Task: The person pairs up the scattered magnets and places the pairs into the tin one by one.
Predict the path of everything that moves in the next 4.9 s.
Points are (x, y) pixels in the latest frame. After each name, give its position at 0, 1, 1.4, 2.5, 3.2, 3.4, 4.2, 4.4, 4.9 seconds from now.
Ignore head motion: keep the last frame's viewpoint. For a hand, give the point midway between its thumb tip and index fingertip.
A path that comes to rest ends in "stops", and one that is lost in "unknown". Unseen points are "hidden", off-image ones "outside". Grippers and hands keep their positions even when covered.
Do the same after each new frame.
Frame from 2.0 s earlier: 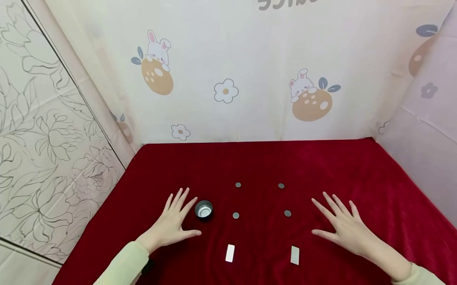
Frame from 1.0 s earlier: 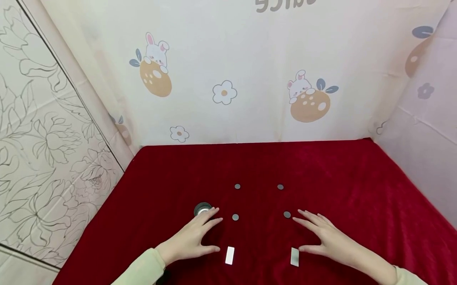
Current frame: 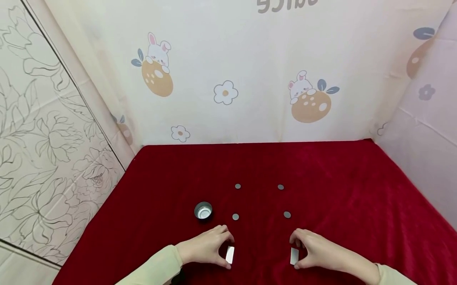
rectangular silver magnet: (230, 255) (231, 255) (239, 256) (251, 256) (255, 258) (255, 258) (250, 242) (246, 235) (237, 226)
rectangular silver magnet: (294, 256) (295, 255) (289, 254) (268, 254) (262, 255) (262, 255) (258, 241) (254, 234) (245, 225)
left hand: (239, 258) (238, 258) (246, 259) (257, 260) (261, 261) (261, 261) (250, 247) (242, 239) (225, 224)
right hand: (301, 259) (303, 259) (296, 260) (275, 258) (269, 258) (268, 258) (262, 241) (259, 234) (250, 224)

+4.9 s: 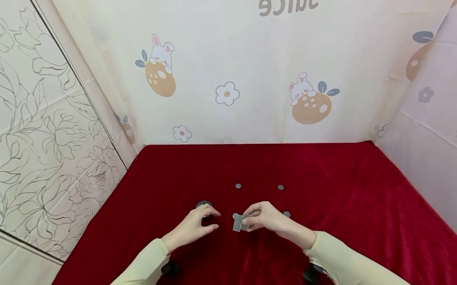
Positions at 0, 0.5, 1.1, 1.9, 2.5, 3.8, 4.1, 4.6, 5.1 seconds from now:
rectangular silver magnet: (237, 224) (224, 213) (212, 207) (204, 209) (203, 210) (203, 212) hidden hidden hidden
rectangular silver magnet: (245, 223) (231, 212) (218, 207) (210, 207) (208, 208) (207, 212) hidden hidden hidden
left hand: (226, 222) (216, 212) (210, 210) (211, 210) (212, 210) (212, 211) (218, 207) (240, 211) (246, 215)
right hand: (250, 222) (237, 211) (224, 205) (216, 205) (214, 206) (215, 208) (228, 209) (256, 209) (283, 209)

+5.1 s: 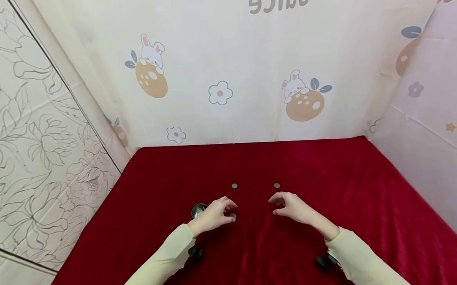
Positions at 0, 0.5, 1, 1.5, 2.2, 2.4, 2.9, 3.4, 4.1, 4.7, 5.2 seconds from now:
round grey magnet: (233, 216) (233, 216) (233, 216) (235, 216) (241, 216) (244, 216) (249, 217) stops
round grey magnet: (283, 213) (283, 213) (283, 213) (282, 212) (271, 213) (268, 213) (261, 216) (258, 216) stops
left hand: (243, 215) (243, 218) (242, 219) (243, 220) (250, 220) (253, 220) (257, 220) (259, 220) (259, 217) (242, 210) (229, 210)
right hand: (279, 208) (288, 215) (290, 216) (289, 216) (279, 216) (276, 217) (269, 218) (265, 219) (264, 220) (260, 217) (258, 219)

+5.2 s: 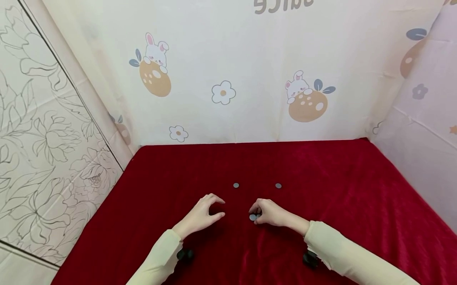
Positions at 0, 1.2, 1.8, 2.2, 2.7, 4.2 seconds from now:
round grey magnet: (253, 217) (239, 212) (221, 209) (209, 210) (202, 209) hidden
round grey magnet: (258, 216) (243, 211) (225, 208) (213, 209) hidden hidden
left hand: (231, 210) (207, 211) (205, 211) (206, 213) (206, 213) (210, 205)
right hand: (259, 219) (247, 214) (228, 211) (216, 213) (210, 211) (229, 207)

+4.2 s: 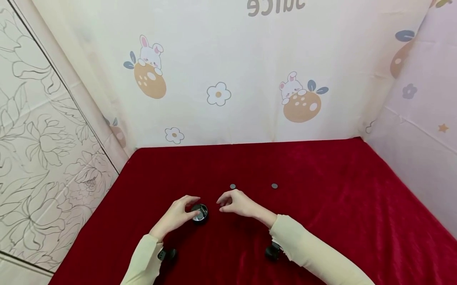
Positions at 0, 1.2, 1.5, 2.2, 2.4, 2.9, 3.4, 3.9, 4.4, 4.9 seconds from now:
round grey magnet: (233, 186) (233, 186) (233, 186) (233, 186) (233, 186) (234, 187) (239, 188) (245, 189) (249, 191) (251, 191)
round grey magnet: (274, 186) (274, 186) (274, 186) (274, 186) (274, 186) (273, 186) (268, 187) (260, 189) (256, 190) (254, 191)
left hand: (206, 206) (235, 187) (238, 186) (240, 187) (241, 187) (242, 188) (247, 190) (253, 191) (257, 192) (259, 193)
right hand: (225, 207) (277, 188) (281, 186) (281, 187) (281, 187) (281, 188) (275, 189) (268, 191) (264, 192) (262, 192)

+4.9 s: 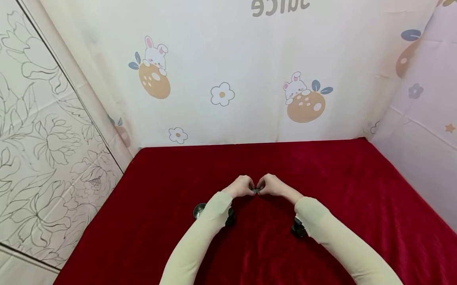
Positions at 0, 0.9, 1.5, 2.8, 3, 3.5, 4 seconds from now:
round grey magnet: (254, 191) (253, 192) (253, 192) (235, 194) (229, 196) (217, 203) (206, 208)
round grey magnet: (258, 191) (257, 190) (256, 191) (238, 194) (232, 196) (219, 202) (208, 207)
left hand: (262, 193) (248, 192) (234, 197) (207, 211) stops
right hand: (266, 192) (261, 192) (261, 192) (242, 196) (237, 198) (224, 205) (213, 210)

